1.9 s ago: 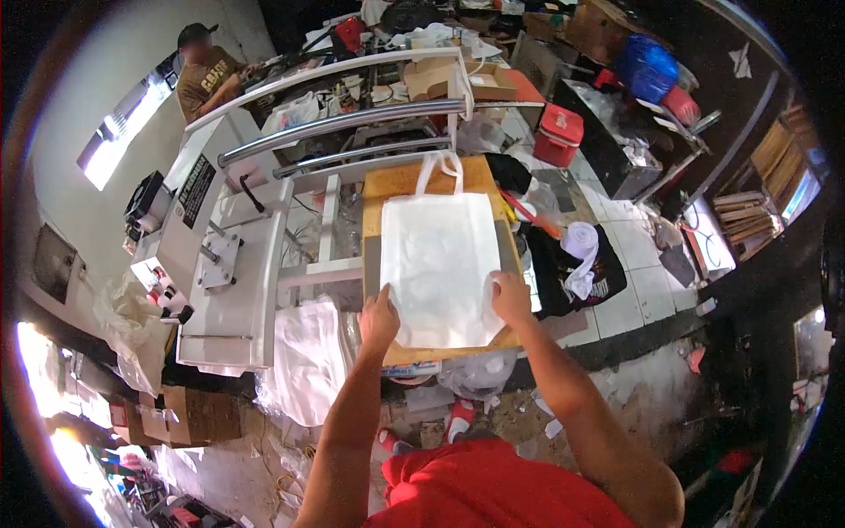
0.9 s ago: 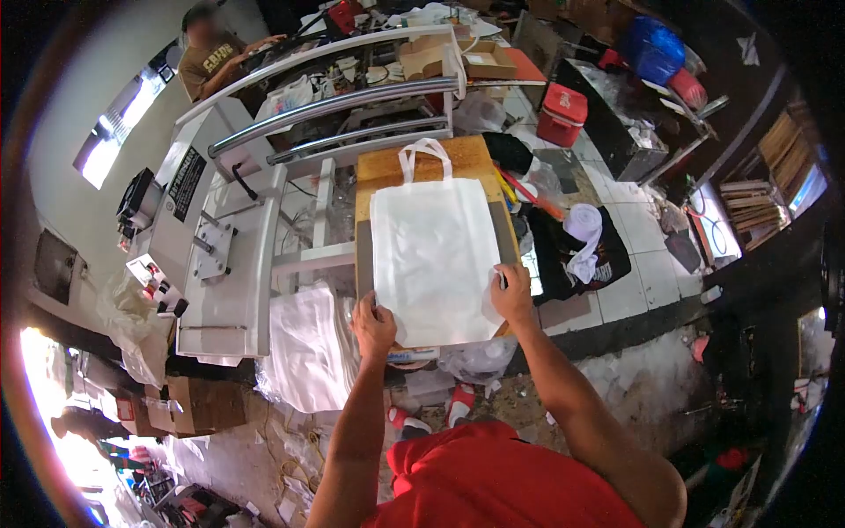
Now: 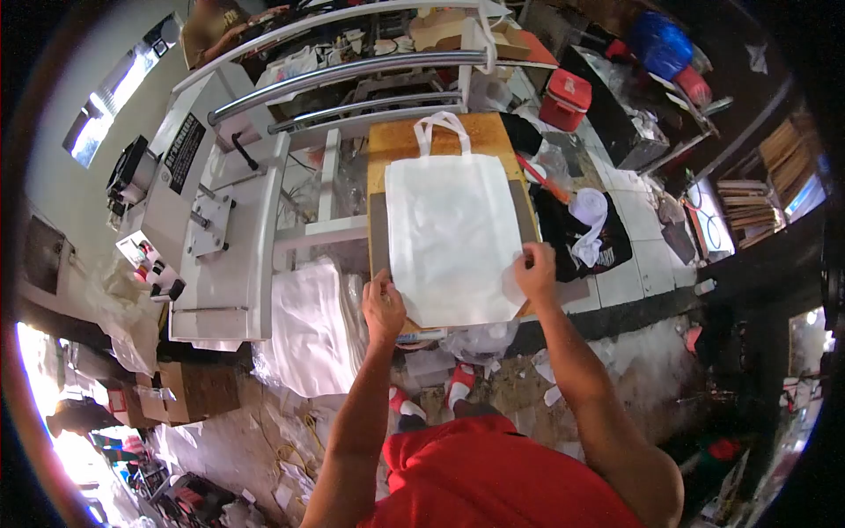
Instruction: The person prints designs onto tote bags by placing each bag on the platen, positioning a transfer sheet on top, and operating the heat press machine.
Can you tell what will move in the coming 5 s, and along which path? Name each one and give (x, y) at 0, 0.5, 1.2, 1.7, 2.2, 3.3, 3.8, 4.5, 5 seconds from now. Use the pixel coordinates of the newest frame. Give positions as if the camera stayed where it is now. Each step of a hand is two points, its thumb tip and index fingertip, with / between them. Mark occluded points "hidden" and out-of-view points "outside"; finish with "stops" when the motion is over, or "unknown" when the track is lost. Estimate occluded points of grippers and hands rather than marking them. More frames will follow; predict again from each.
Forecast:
printed logo transfer sheet: hidden (388, 316) (392, 316) (390, 310) (450, 322) (458, 223) stops
left hand: (387, 285)/(383, 272) (348, 419)/(346, 412) (345, 484)/(342, 480) (360, 427)/(356, 417) (406, 335)/(400, 320) (414, 258)/(408, 238) (414, 258)/(408, 238) (188, 308)/(170, 299) (185, 292)/(176, 289)
right hand: (526, 253)/(529, 245) (443, 342)/(447, 335) (408, 311)/(410, 306) (417, 319)/(419, 316) (466, 322)/(463, 309) (496, 248)/(498, 231) (497, 247)/(501, 230) (498, 246)/(501, 228) (498, 247)/(506, 226)

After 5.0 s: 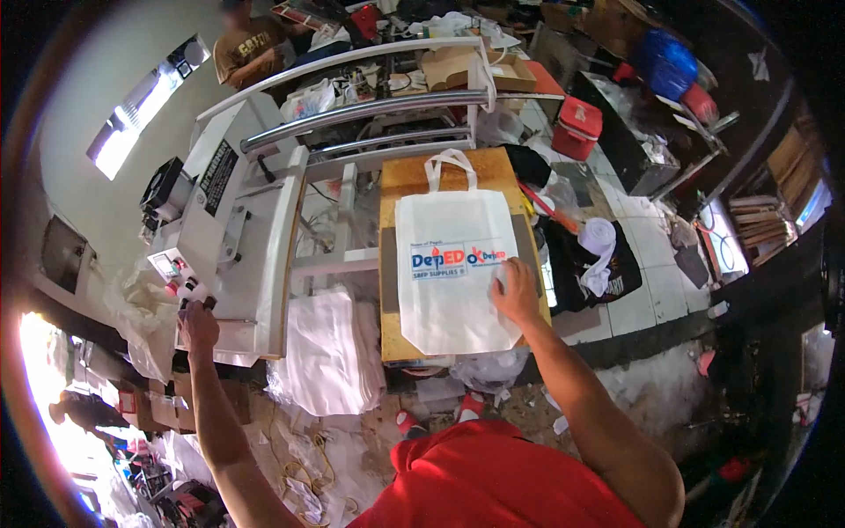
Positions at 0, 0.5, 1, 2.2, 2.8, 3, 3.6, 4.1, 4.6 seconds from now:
sliding heat press head: (232, 246) (298, 236) (386, 222) (458, 210) (455, 226) stops
white tote bag: (326, 351) (326, 351) (326, 351) (349, 360) (344, 379) (327, 439) (243, 245) (271, 293) (275, 293)
left hand: (208, 308)/(200, 304) (293, 302)/(288, 299) (392, 314)/(390, 301) (302, 372)/(293, 367) (287, 398)/(281, 386) (246, 424)/(241, 401) (176, 282)/(178, 274) (204, 313)/(201, 298) (207, 310)/(205, 300)
right hand: (498, 279)/(506, 259) (499, 277)/(508, 257) (428, 316)/(423, 283) (455, 289)/(478, 272) (401, 463)/(408, 454) (333, 472)/(344, 455) (232, 275)/(233, 264) (256, 310)/(255, 299) (256, 312)/(257, 302)

